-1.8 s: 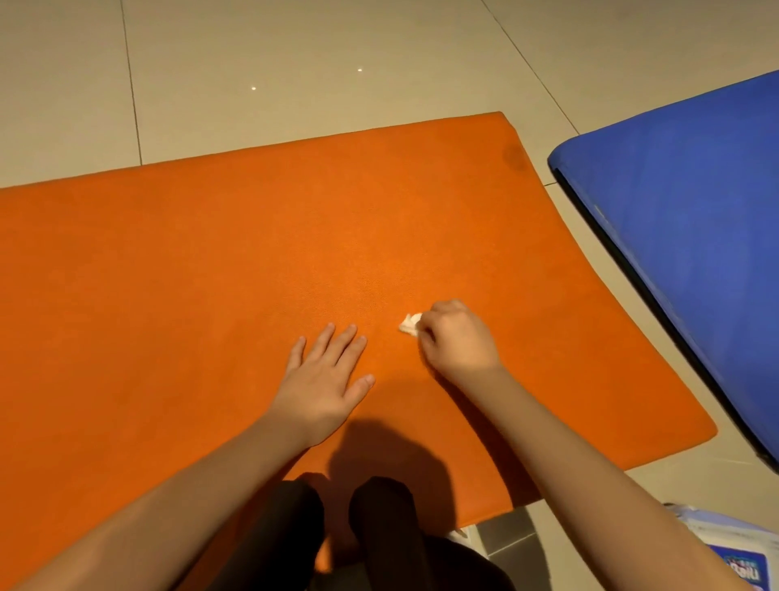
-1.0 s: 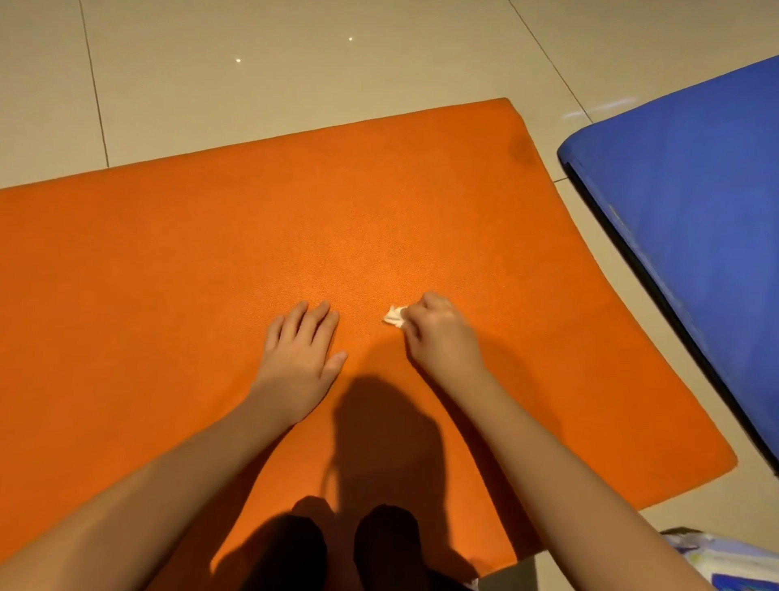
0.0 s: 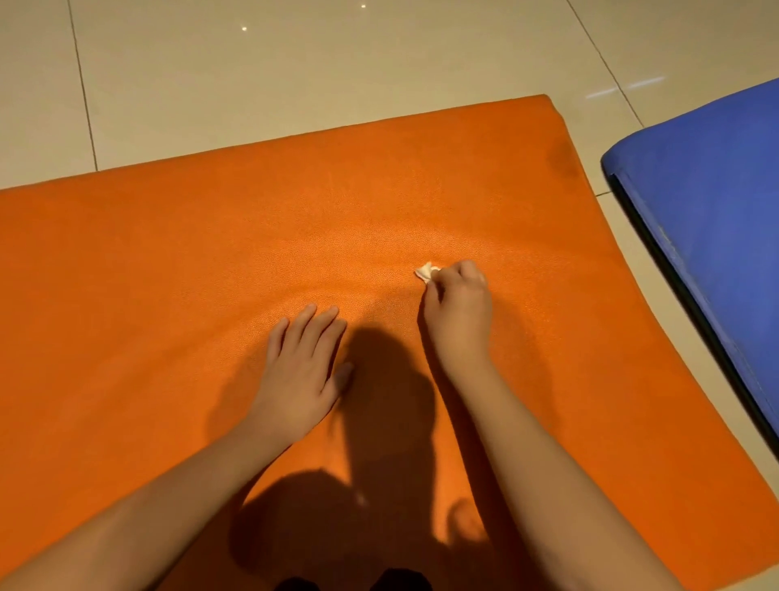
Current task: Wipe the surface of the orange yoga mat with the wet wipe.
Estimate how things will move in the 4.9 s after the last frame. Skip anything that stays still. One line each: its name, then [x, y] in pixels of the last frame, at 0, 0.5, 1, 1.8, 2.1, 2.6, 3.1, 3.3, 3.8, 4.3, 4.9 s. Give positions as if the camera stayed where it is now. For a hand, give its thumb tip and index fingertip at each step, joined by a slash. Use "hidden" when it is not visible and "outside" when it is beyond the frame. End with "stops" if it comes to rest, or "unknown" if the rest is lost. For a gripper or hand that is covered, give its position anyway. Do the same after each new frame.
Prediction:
crumpled white wet wipe: [427, 272] [413, 241] [365, 236] [363, 177] [361, 143] [288, 152] [338, 159] [313, 199] [347, 227] [377, 229] [359, 323]
left hand: [347, 360]/[337, 323] [338, 334]/[330, 298] [322, 302]/[310, 271] [283, 271]/[277, 240] [280, 270]/[277, 241] [280, 273]/[278, 241] [280, 272]/[278, 242] [282, 273]/[278, 244] [287, 300]/[278, 268] [295, 334]/[278, 305] [297, 381]/[284, 335]
right hand: [436, 286]/[435, 288] [418, 256]/[419, 253] [382, 246]/[377, 237] [376, 190]/[378, 192] [369, 155]/[369, 160] [302, 151]/[300, 153] [352, 160]/[356, 159] [331, 208]/[331, 210] [362, 232]/[359, 232] [396, 234]/[392, 224] [375, 323]/[370, 317]

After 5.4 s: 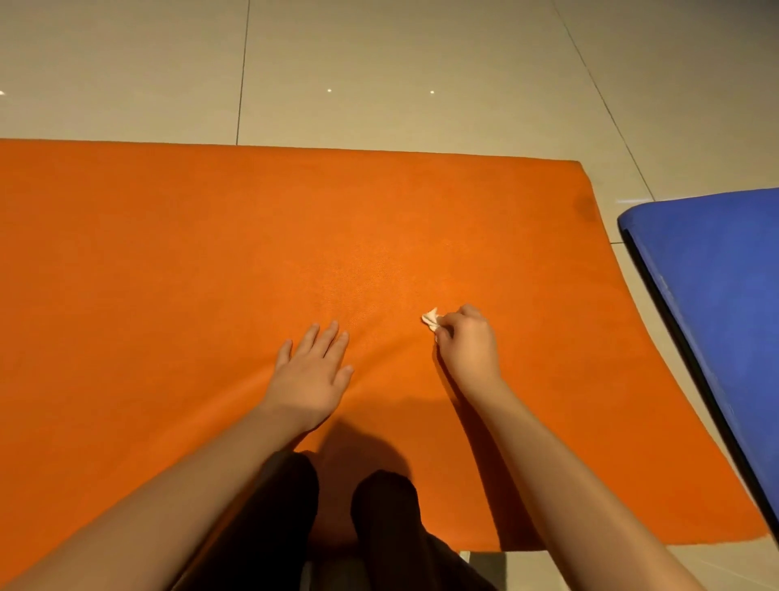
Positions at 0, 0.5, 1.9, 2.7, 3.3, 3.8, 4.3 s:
crumpled white wet wipe: [431, 319] [394, 356] [394, 390] [390, 460] [349, 501] [344, 497] [373, 468]
left hand: [351, 360]/[345, 325] [345, 385]/[341, 342] [305, 451]/[310, 408] [326, 453]/[322, 408] [314, 477]/[312, 430] [285, 470]/[271, 425] [289, 479]/[274, 434]
right hand: [445, 331]/[441, 329] [409, 364]/[405, 361] [398, 378]/[421, 389] [419, 467]/[409, 459] [378, 512]/[368, 496] [383, 511]/[368, 507] [397, 479]/[394, 477]

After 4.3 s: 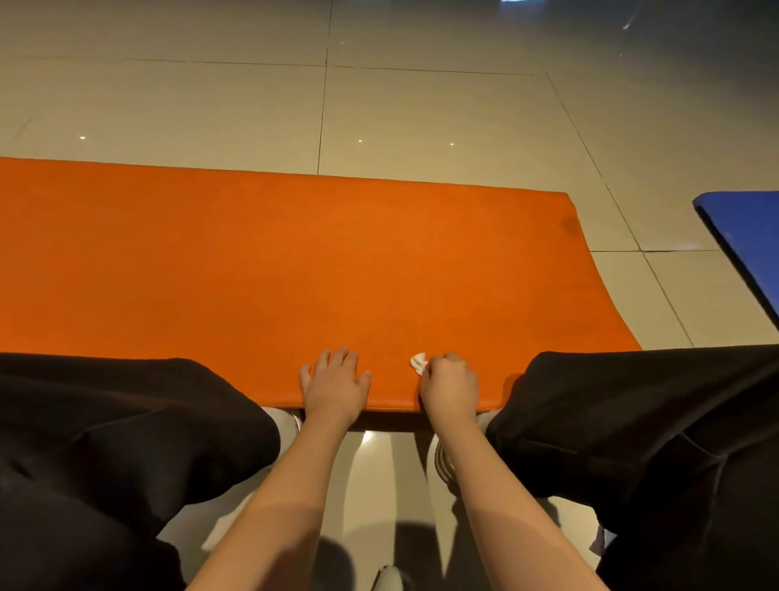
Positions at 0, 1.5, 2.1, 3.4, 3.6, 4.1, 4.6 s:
crumpled white wet wipe: [419, 363] [402, 327] [405, 303] [426, 252] [392, 258] [413, 237] [417, 220]
left hand: [367, 364]/[354, 345] [361, 330]/[350, 311] [352, 319]/[341, 303] [356, 262]/[343, 250] [355, 262]/[343, 250] [356, 262]/[344, 254] [349, 232]/[334, 222]
right hand: [434, 368]/[431, 371] [409, 347]/[404, 346] [417, 319]/[414, 308] [428, 258]/[429, 256] [400, 272]/[396, 261] [418, 245]/[421, 251] [418, 227]/[418, 232]

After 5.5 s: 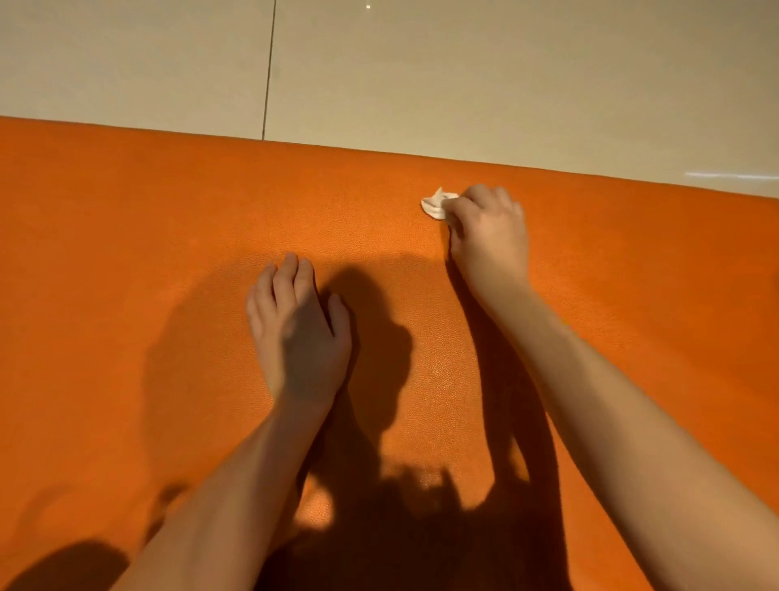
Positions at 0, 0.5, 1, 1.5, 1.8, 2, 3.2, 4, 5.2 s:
crumpled white wet wipe: [437, 205] [439, 159] [378, 226] [421, 242] [406, 270] [432, 258] [387, 421] [417, 489] outside
left hand: [327, 292]/[298, 262] [328, 293]/[300, 264] [327, 293]/[297, 263] [326, 296]/[295, 268] [328, 296]/[295, 268] [326, 293]/[296, 265] [333, 371]/[316, 319] [320, 511]/[316, 444] outside/[288, 556]
right hand: [452, 215]/[452, 220] [470, 171]/[461, 171] [397, 239]/[399, 243] [440, 256]/[437, 252] [420, 271]/[418, 274] [448, 274]/[443, 273] [405, 442]/[403, 445] [442, 503]/[436, 491] outside

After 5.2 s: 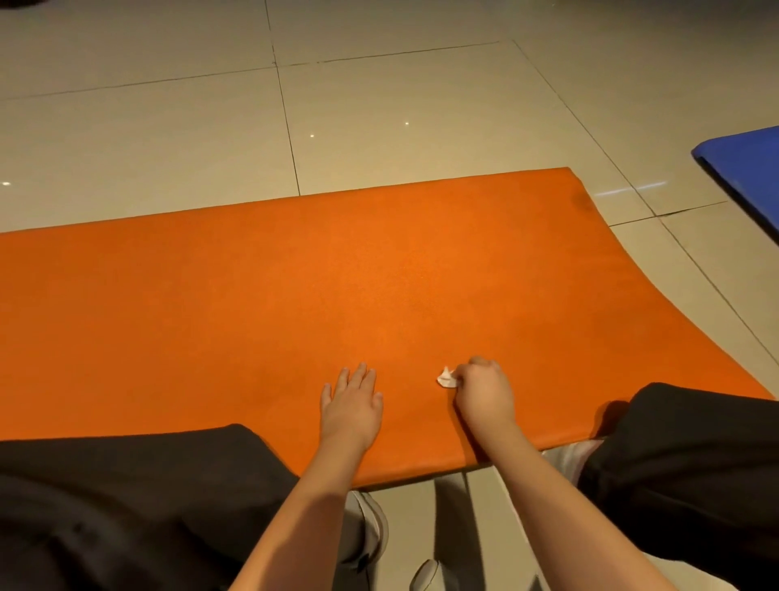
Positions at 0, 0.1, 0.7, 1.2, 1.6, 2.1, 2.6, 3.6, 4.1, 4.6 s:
crumpled white wet wipe: [447, 378] [419, 396] [439, 410] [428, 431] [413, 427] [382, 410] [369, 411] [400, 378] [379, 367] [365, 352]
left hand: [376, 385]/[369, 361] [376, 386]/[369, 362] [373, 405]/[368, 379] [370, 406]/[366, 384] [344, 411]/[336, 386] [340, 395]/[328, 370] [331, 402]/[329, 375] [319, 398]/[308, 370] [319, 382]/[306, 360] [317, 369]/[310, 365]
right hand: [471, 379]/[460, 375] [436, 393]/[427, 391] [447, 405]/[449, 415] [433, 424]/[435, 431] [419, 423]/[419, 427] [395, 407]/[390, 407] [378, 407]/[374, 402] [408, 373]/[415, 382] [392, 371]/[388, 368] [373, 353]/[375, 358]

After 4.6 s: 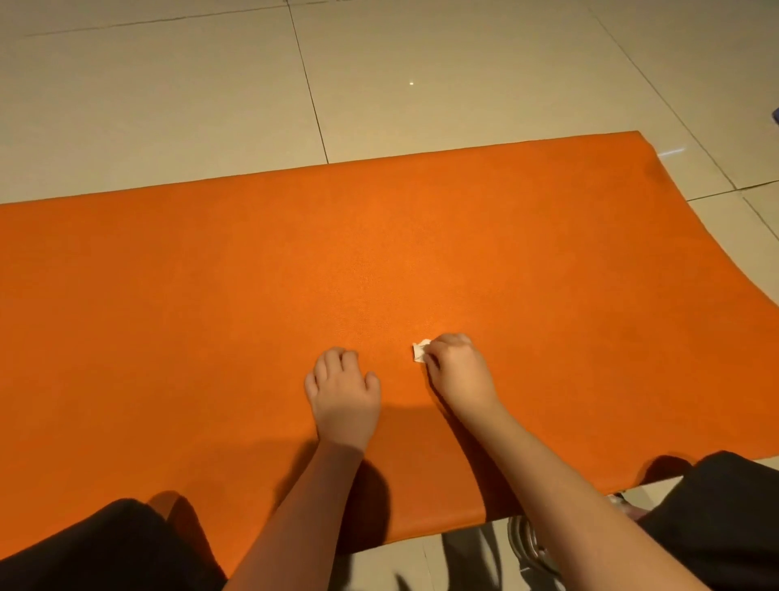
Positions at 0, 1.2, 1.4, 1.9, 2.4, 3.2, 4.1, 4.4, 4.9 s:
crumpled white wet wipe: [421, 351] [412, 300] [436, 273] [403, 277] [420, 239] [412, 204] [399, 194] [407, 174] [408, 163]
left hand: [371, 374]/[356, 365] [355, 313]/[335, 294] [353, 315]/[333, 296] [333, 262]/[318, 255] [328, 264]/[314, 254] [328, 265]/[314, 256] [313, 233]/[303, 225] [314, 231]/[303, 226] [315, 230]/[306, 231]
right hand: [431, 353]/[432, 358] [422, 304]/[421, 303] [442, 280]/[442, 279] [409, 280]/[405, 281] [429, 243]/[430, 245] [418, 213]/[422, 223] [409, 199]/[399, 185] [419, 179]/[413, 173] [418, 167]/[414, 163]

